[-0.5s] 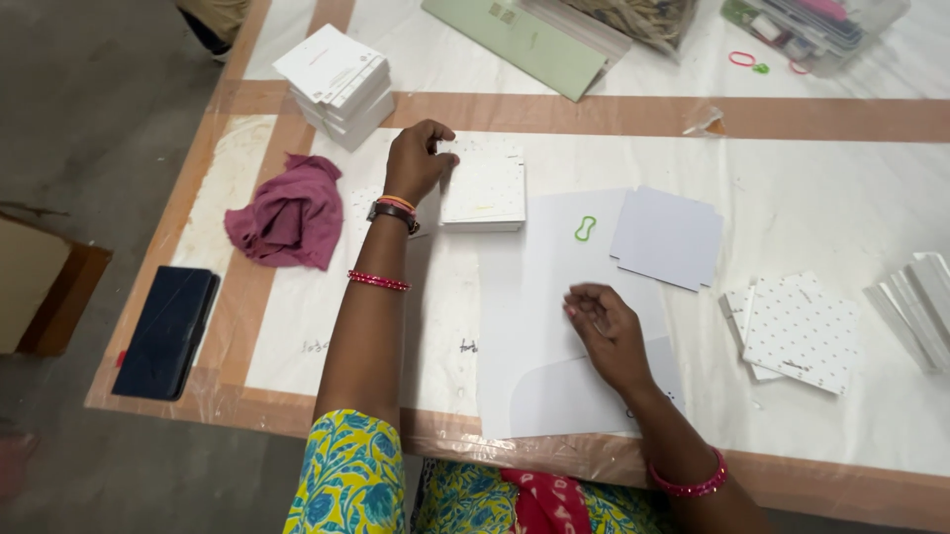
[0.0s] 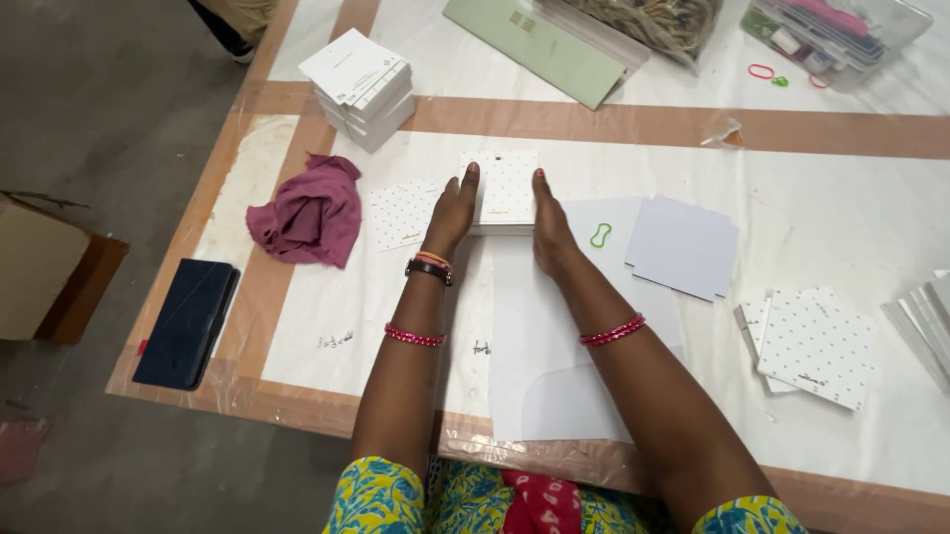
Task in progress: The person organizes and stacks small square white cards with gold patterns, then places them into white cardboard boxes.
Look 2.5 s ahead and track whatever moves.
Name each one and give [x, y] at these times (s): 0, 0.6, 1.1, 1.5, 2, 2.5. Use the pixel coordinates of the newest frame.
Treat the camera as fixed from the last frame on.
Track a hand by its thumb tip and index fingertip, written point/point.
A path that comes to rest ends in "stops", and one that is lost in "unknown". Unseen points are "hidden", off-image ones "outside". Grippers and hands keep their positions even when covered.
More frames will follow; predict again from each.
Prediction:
small loose pile of dotted white cards: [810, 346] [810, 346] [810, 346] [810, 346] [807, 332] [798, 328]
left hand: [479, 166]/[451, 177] [535, 160]/[499, 174] [523, 142]/[495, 117] [494, 396]/[483, 364] [491, 396]/[478, 359] [494, 392]/[476, 354]
right hand: [536, 172]/[533, 178] [480, 242]/[539, 179] [494, 252]/[566, 183] [649, 419]/[672, 376] [770, 363]/[909, 346] [762, 382]/[878, 315]

